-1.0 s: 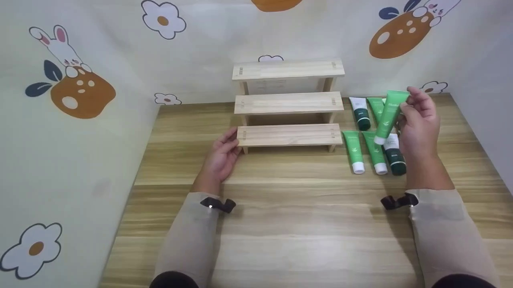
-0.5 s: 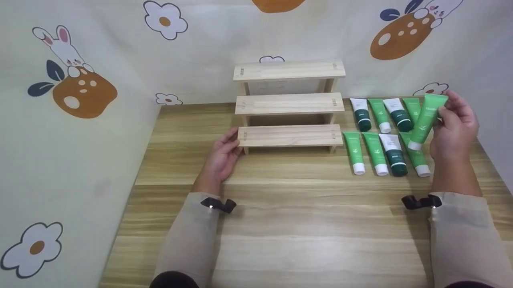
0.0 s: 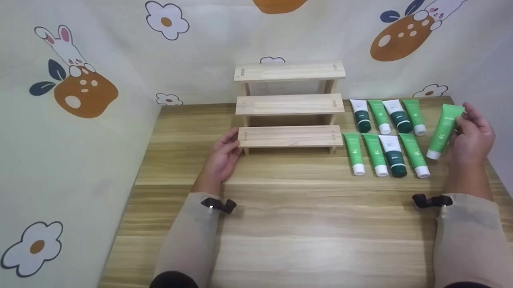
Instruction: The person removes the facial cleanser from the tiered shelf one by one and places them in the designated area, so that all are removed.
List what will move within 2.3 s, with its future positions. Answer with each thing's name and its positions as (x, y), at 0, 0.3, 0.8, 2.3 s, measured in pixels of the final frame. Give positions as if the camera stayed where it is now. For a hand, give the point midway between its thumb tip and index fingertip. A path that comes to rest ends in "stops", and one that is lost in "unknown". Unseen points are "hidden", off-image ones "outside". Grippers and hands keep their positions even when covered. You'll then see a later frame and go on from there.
light green cleanser tube: (443, 131) (444, 139) (438, 148) (435, 155)
right hand: (457, 112) (454, 118) (446, 124) unknown

